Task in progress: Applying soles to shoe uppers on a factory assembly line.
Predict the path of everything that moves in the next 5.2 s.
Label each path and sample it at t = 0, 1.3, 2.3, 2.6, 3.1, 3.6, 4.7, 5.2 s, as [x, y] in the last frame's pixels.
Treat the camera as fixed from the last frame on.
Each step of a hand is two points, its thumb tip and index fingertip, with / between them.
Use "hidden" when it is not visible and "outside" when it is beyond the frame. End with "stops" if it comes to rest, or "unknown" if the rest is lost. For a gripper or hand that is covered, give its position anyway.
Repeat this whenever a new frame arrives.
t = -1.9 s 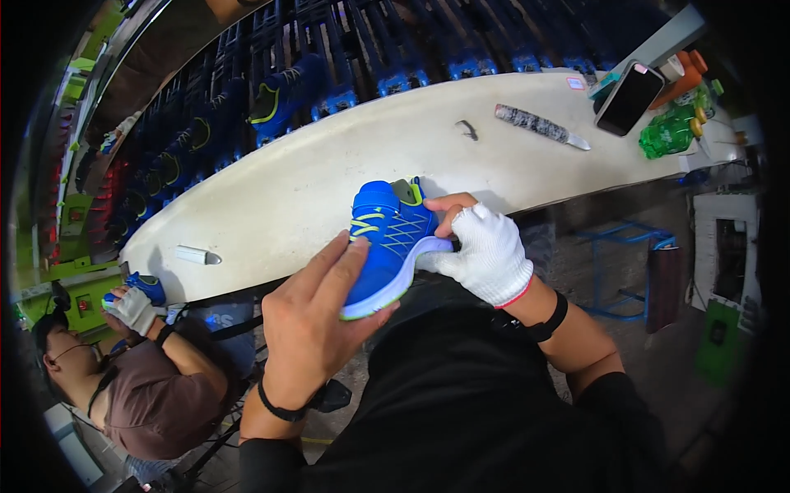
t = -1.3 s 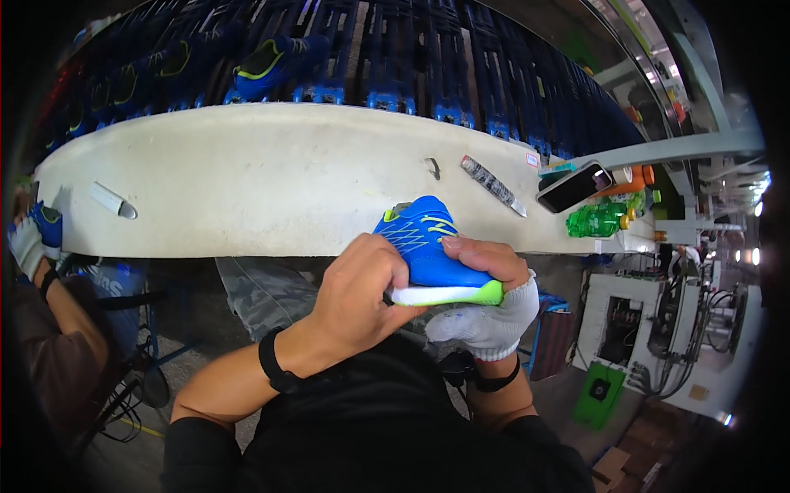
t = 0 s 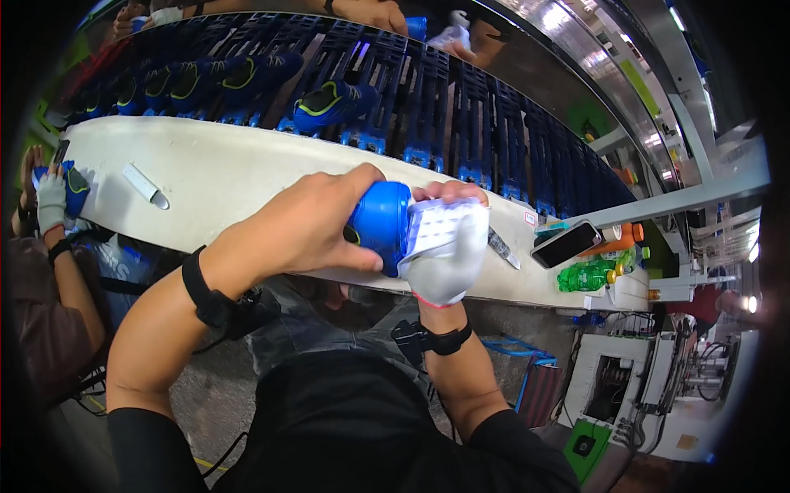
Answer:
blue sneaker with white sole: [389, 228] [397, 283] hidden hidden hidden hidden hidden hidden
blue shoe upper: [331, 106] [331, 106] [336, 160] [337, 226] [321, 208] [381, 262] [351, 263] [313, 268]
white and green sole: hidden hidden outside outside outside [446, 323] [342, 307] [315, 304]
left hand: [367, 264]/[373, 190] [346, 343]/[363, 275] [296, 147]/[302, 167] [299, 203]/[299, 210] [384, 235]/[410, 205] [371, 309]/[371, 275] [347, 333]/[341, 230] [301, 331]/[287, 256]
right hand: [410, 217]/[434, 181] [382, 310]/[397, 263] outside outside outside [488, 336]/[479, 297] [329, 327]/[368, 310] [331, 309]/[361, 294]

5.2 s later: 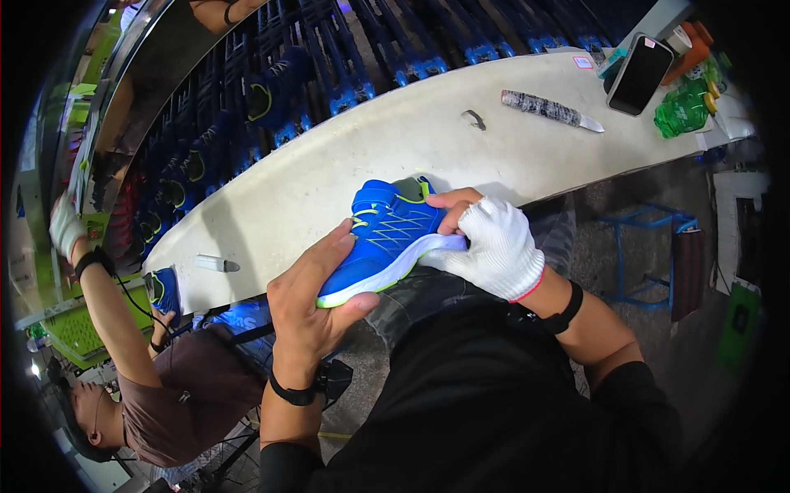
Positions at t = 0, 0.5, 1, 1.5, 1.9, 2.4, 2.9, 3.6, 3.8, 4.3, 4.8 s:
blue shoe upper: [385, 234] [457, 228] [433, 230] [334, 264] [314, 220] [393, 220] [376, 308] [338, 274] [344, 274] [347, 275] [355, 279]
white and green sole: [395, 270] [503, 274] [493, 278] [414, 248] [399, 165] [461, 167] [455, 295] [350, 321] [350, 321] [368, 307] [376, 305]
left hand: [393, 301]/[350, 240] [490, 276]/[464, 255] [482, 275]/[460, 261] [391, 276]/[349, 199] [376, 234]/[334, 162] [461, 225]/[410, 176] [427, 294]/[430, 231] [379, 316]/[335, 261] [376, 317]/[334, 272] [373, 331]/[330, 264] [371, 319]/[352, 277]
right hand: [430, 260]/[450, 232] [486, 331]/[507, 229] [481, 303]/[506, 251] [413, 265]/[406, 160] [435, 119]/[405, 82] [500, 138]/[453, 98] [466, 299]/[447, 185] [392, 306]/[416, 304] [387, 303]/[371, 204] [409, 227]/[392, 211] [406, 293]/[389, 234]

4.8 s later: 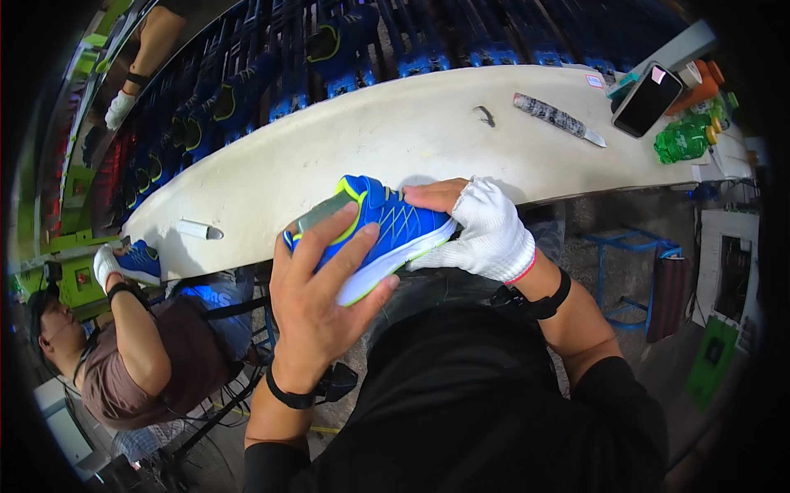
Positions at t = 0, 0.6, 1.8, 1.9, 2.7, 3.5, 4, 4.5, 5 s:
blue shoe upper: [383, 228] [504, 200] hidden hidden hidden hidden hidden hidden hidden
white and green sole: [395, 261] [513, 261] hidden hidden hidden hidden hidden hidden hidden
blue shoe upper: [339, 41] [350, 34] [377, 185] [381, 181] [413, 195] [413, 206] [359, 227] [392, 220] [457, 214]
white and green sole: hidden [125, 20] [125, 20] [125, 20] [428, 269] [398, 257] [353, 265] [393, 279] [443, 289]
left hand: [382, 281]/[373, 230] [360, 48]/[321, 34] [436, 189]/[434, 150] [453, 192]/[462, 155] [385, 253]/[367, 230] [399, 273]/[350, 268] [364, 299]/[312, 217] [378, 294]/[347, 260] [463, 273]/[419, 254]
right hand: [418, 259]/[412, 196] [488, 290]/[561, 176] [131, 55]/[154, 22] [128, 73]/[151, 36] [470, 283]/[480, 240] [413, 273]/[432, 237] [405, 270]/[419, 235] [430, 245]/[443, 192] [433, 332]/[451, 224]

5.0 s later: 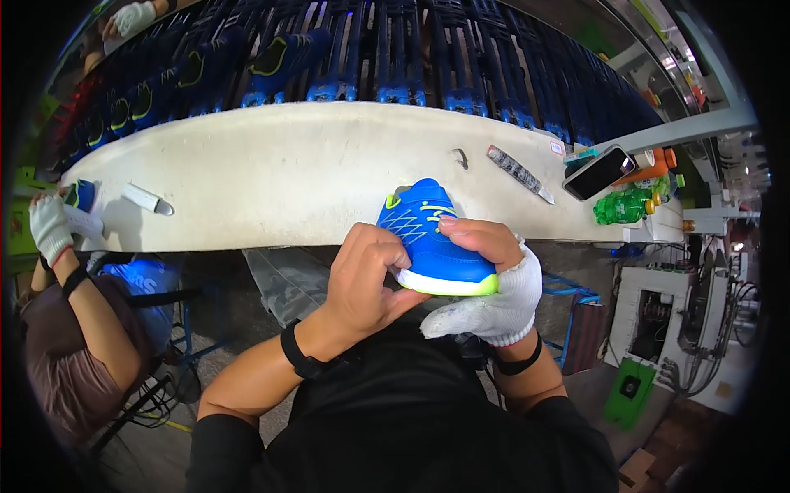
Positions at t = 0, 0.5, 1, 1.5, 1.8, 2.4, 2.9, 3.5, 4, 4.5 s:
blue shoe upper: [432, 234] [408, 247] [429, 242] [368, 184] [365, 169] [500, 204] [435, 206] [355, 240] [352, 255] [470, 211]
white and green sole: [447, 285] [426, 318] [426, 286] [408, 183] [415, 158] [513, 178] [451, 251] [370, 287] [369, 310] [484, 254]
left hand: [431, 284]/[407, 260] [416, 320]/[402, 319] [374, 281]/[375, 243] [392, 240]/[381, 149] [361, 208]/[346, 135] [477, 228]/[477, 162] [412, 293]/[447, 178] [369, 299]/[358, 233] [357, 306]/[359, 255] [353, 91]/[321, 46]
right hand: [416, 328]/[452, 237] [403, 345]/[427, 283] [447, 307]/[479, 269] [370, 222]/[381, 114] [464, 131]/[442, 100] [518, 160]/[488, 124] [447, 256]/[467, 192] [368, 291]/[370, 200] [365, 248]/[372, 200] [464, 284]/[523, 190]

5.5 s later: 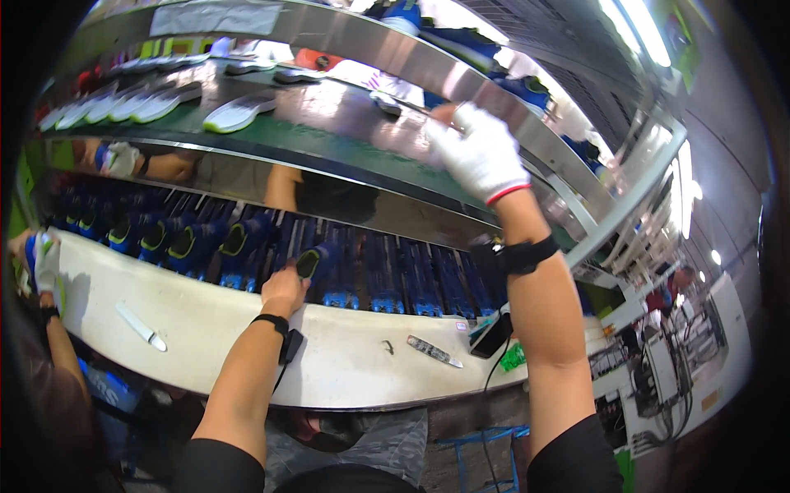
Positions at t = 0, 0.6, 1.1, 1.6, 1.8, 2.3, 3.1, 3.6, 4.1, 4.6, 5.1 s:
blue shoe upper: [315, 263] [304, 357] [358, 361] [336, 384] [341, 389] [339, 392] [282, 398] [323, 405] [361, 403] [346, 398] [314, 346]
white and green sole: [238, 113] [238, 113] [287, 147] [398, 415] [353, 422] [351, 418] [300, 420] [325, 432] [378, 431] [352, 420] [337, 361]
left hand: [305, 283]/[292, 265] [261, 340]/[267, 347] [355, 378]/[375, 348] [330, 410]/[318, 406] [349, 434]/[327, 419] [348, 434]/[319, 418] [292, 443]/[273, 381] [318, 445]/[323, 401] [364, 447]/[347, 436] [300, 420]/[301, 392] [310, 383]/[306, 323]
right hand: [428, 130]/[444, 117] [217, 165]/[240, 142] [308, 185]/[320, 179] [427, 416]/[414, 402] [363, 444]/[368, 424] [344, 434]/[370, 423] [318, 432]/[330, 414] [335, 434]/[357, 387] [366, 463]/[378, 406] [424, 395]/[408, 392] [330, 333]/[335, 302]

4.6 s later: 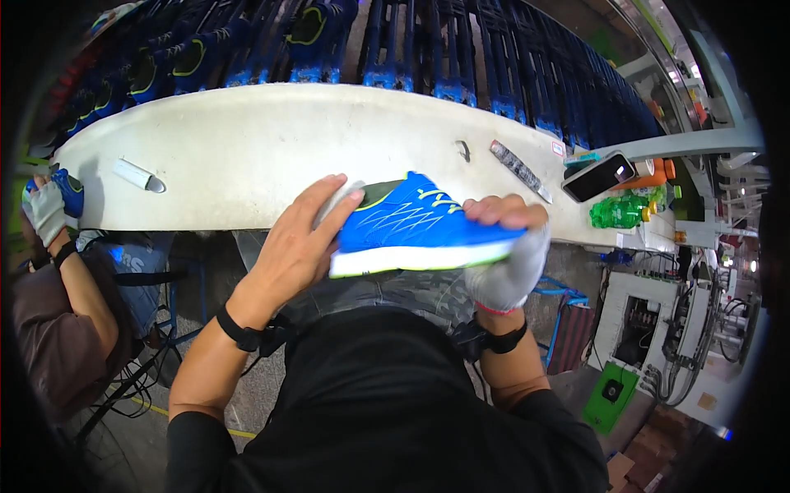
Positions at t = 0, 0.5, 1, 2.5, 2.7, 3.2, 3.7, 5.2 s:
blue shoe upper: [413, 219] [370, 145] [388, 139] [323, 219] [329, 220] [346, 231] [481, 211] hidden
white and green sole: [420, 259] [409, 164] [425, 129] [319, 262] [321, 265] [345, 285] [480, 246] hidden
blue shoe upper: [318, 25] [318, 25] [318, 25] [318, 25] [318, 25] [318, 25] [318, 25] [360, 148]
left hand: [350, 247]/[353, 210] [364, 197]/[363, 110] [390, 173]/[371, 102] [313, 287]/[310, 196] [313, 285]/[305, 193] [325, 289]/[352, 207] [378, 35]/outside [313, 130]/[320, 139]
right hand: [526, 238]/[504, 226] [399, 120]/[409, 76] [461, 101]/[428, 74] [348, 263]/[358, 249] [351, 262]/[367, 264] [362, 278]/[337, 195] [491, 279]/[540, 188] unknown

